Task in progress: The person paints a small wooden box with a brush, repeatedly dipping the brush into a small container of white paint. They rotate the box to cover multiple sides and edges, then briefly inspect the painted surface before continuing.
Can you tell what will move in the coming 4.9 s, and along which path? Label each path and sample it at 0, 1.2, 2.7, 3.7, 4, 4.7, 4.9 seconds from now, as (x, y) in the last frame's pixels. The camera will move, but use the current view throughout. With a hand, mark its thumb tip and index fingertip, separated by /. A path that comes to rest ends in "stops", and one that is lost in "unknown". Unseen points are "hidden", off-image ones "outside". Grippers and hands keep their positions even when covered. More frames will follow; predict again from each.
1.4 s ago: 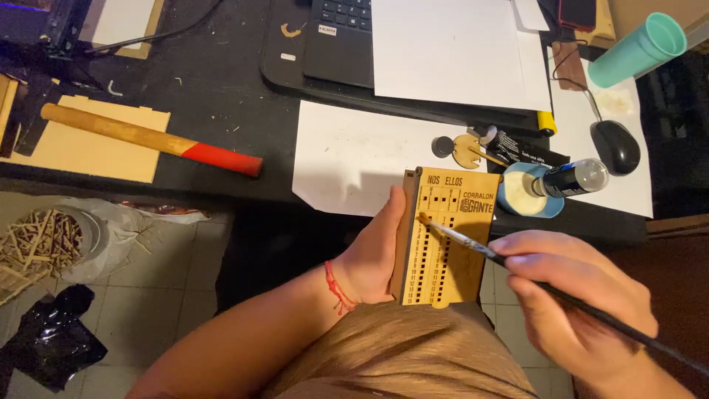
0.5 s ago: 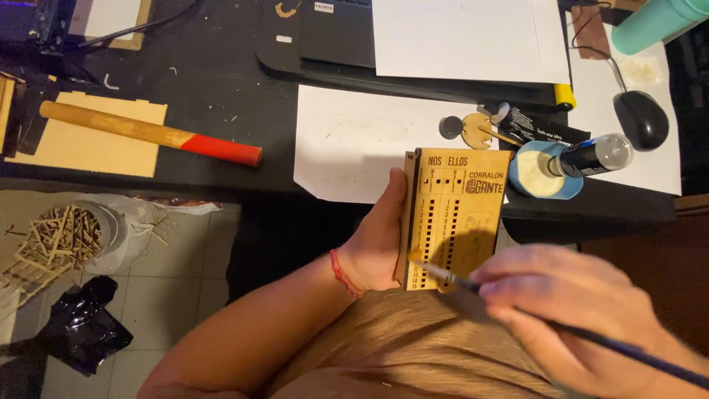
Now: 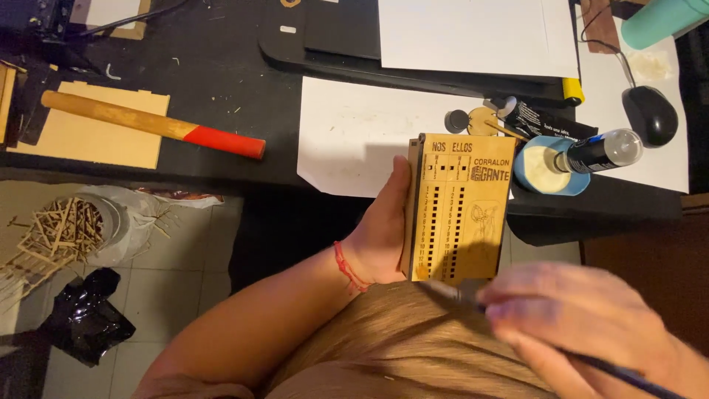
engraved wooden box: (460, 207) (461, 211) (475, 233) (472, 241) (466, 239) (404, 239) (388, 251)
black-handled paintbrush: (554, 348) (562, 365) (582, 320) (577, 363) (555, 364) (592, 303) (551, 308)
left hand: (399, 160)/(482, 178) (403, 164)/(480, 185) (415, 177)/(505, 225) (421, 182)/(506, 223) (411, 178)/(501, 230) (343, 176)/(443, 186) (320, 200)/(420, 194)
right hand: (501, 333)/(487, 322) (535, 358)/(505, 340) (541, 326)/(531, 298) (542, 360)/(516, 334) (540, 372)/(508, 344) (599, 352)/(590, 324) (576, 348)/(544, 317)

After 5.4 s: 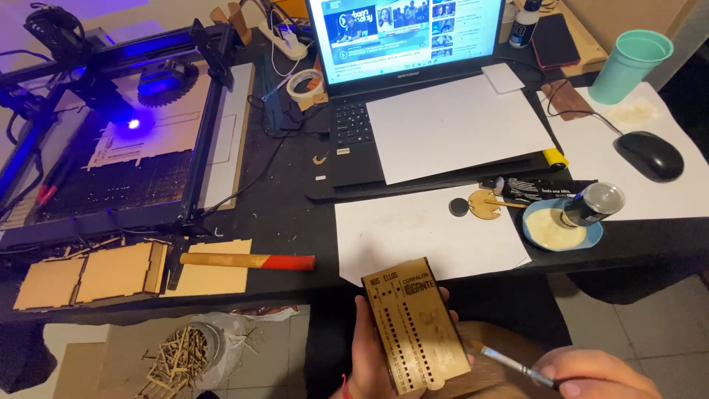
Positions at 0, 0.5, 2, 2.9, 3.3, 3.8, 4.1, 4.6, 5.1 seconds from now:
engraved wooden box: (415, 327) (412, 326) (423, 321) (407, 321) (405, 321) (403, 322) (406, 322) (427, 317) (418, 319)
black-handled paintbrush: (565, 389) (573, 388) (479, 343) (650, 256) (655, 255) (675, 247) (684, 258) (500, 308) (495, 368)
left hand: (359, 293)/(432, 277) (357, 295)/(427, 277) (374, 293)/(442, 290) (359, 290)/(424, 273) (361, 286)/(425, 273) (357, 289)/(420, 273) (358, 289)/(427, 278) (378, 288)/(442, 288) (369, 291)/(437, 284)
right hand: outside/(562, 392) (549, 388)/(557, 380) (431, 337)/(435, 319) (599, 242)/(598, 241) (603, 245)/(602, 243) (626, 234)/(630, 245) (660, 242)/(656, 256) (467, 306)/(477, 299) (458, 376)/(456, 371)

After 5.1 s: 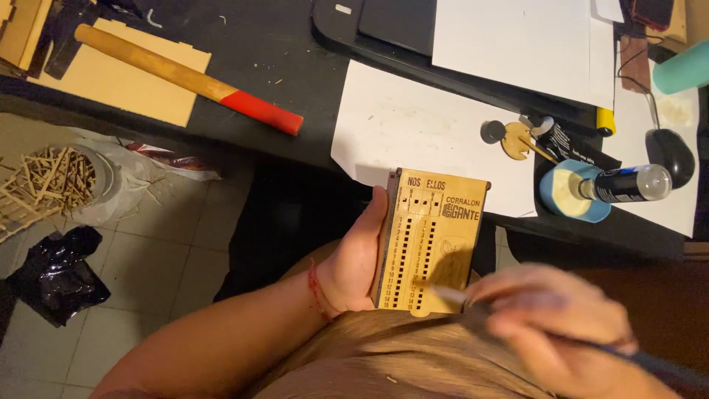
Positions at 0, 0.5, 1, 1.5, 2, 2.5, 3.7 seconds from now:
black-handled paintbrush: (554, 334) (539, 335) (516, 356) (534, 313) (529, 299) (524, 368) (549, 355)
left hand: (380, 190)/(467, 211) (384, 190)/(468, 210) (389, 195)/(475, 214) (392, 198)/(480, 221) (383, 195)/(475, 214) (388, 194)/(473, 218) (385, 191)/(471, 212)
right hand: (494, 326)/(486, 319) (468, 336)/(475, 327) (455, 349)/(453, 334) (474, 287)/(468, 259) (467, 293)/(466, 257) (464, 384)/(467, 358) (492, 345)/(499, 326)

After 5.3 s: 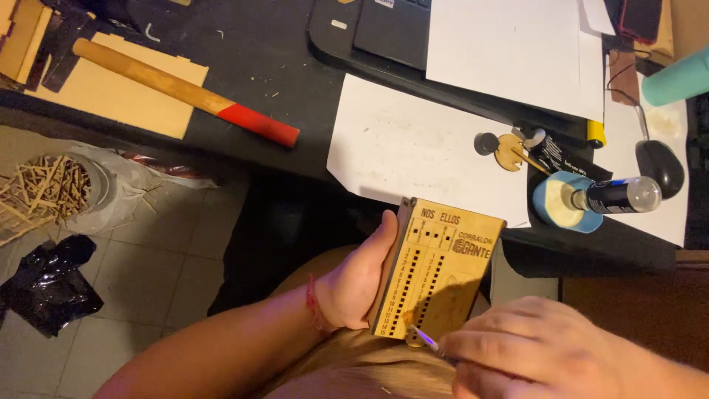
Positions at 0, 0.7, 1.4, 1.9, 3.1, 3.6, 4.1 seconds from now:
engraved wooden box: (435, 272) (434, 273) (434, 276) (433, 279) (434, 266) (436, 260) (433, 252)
black-handled paintbrush: (498, 383) (562, 297) (574, 325) (576, 363) outside (504, 342) (516, 394)
right hand: (472, 376)/(465, 343) (513, 299)/(504, 273) (517, 309)/(552, 308) (553, 366)/(539, 348) outside/(445, 367) (474, 362)/(478, 349) outside/(477, 382)

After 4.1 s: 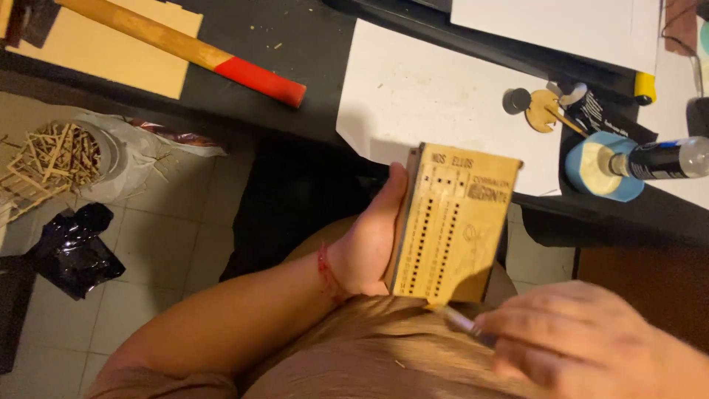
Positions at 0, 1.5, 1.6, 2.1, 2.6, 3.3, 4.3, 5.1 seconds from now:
engraved wooden box: (454, 224) (448, 237) (452, 241) (451, 240) (453, 251) (460, 257) (536, 241) (527, 247)
black-handled paintbrush: (543, 377) (571, 353) (498, 378) (595, 341) (663, 359) outside outside outside
left hand: (397, 169)/(493, 199) (400, 174)/(491, 218) (400, 177)/(488, 221) (402, 175)/(492, 219) (409, 182)/(497, 226) (412, 190)/(507, 222) (485, 341)/(526, 154) (479, 349)/(513, 160)
right hand: (485, 383)/(500, 363) (529, 345)/(530, 330) (507, 397)/(482, 357) (535, 348)/(545, 335) (591, 332)/(606, 322) (681, 219)/(687, 206) (694, 373)/(701, 349) outside

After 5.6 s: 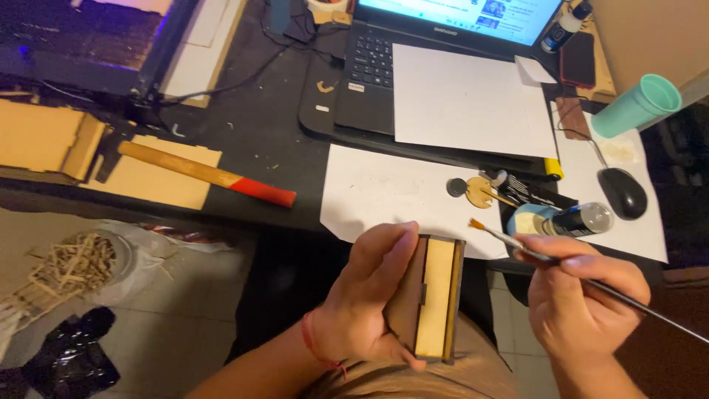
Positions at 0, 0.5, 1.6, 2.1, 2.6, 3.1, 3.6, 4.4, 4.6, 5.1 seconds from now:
engraved wooden box: (429, 297) (389, 242) (414, 269) (449, 269) (472, 263) (471, 274) (456, 268) (494, 227) (518, 220) (516, 211)
black-handled paintbrush: (587, 280) (576, 330) (608, 336) (521, 307) (532, 298) (533, 309) (679, 317) (630, 292) (667, 305) (617, 208)
left hand: (419, 372)/(408, 235) (364, 191)/(379, 219) (389, 272)/(398, 232) (441, 271)/(427, 206) (510, 340)/(482, 228) (497, 345)/(479, 236) (461, 330)/(444, 221) (502, 286)/(484, 206) (523, 275)/(506, 202) (526, 258)/(499, 197)
right hand: (561, 274)/(574, 271) (567, 321)/(560, 326) (606, 344)/(603, 327) (496, 292)/(487, 282) (512, 285)/(510, 273) (498, 304)/(513, 277) (651, 293)/(647, 293) (594, 267)/(593, 262) (628, 269)/(618, 266) (585, 213)/(598, 190)

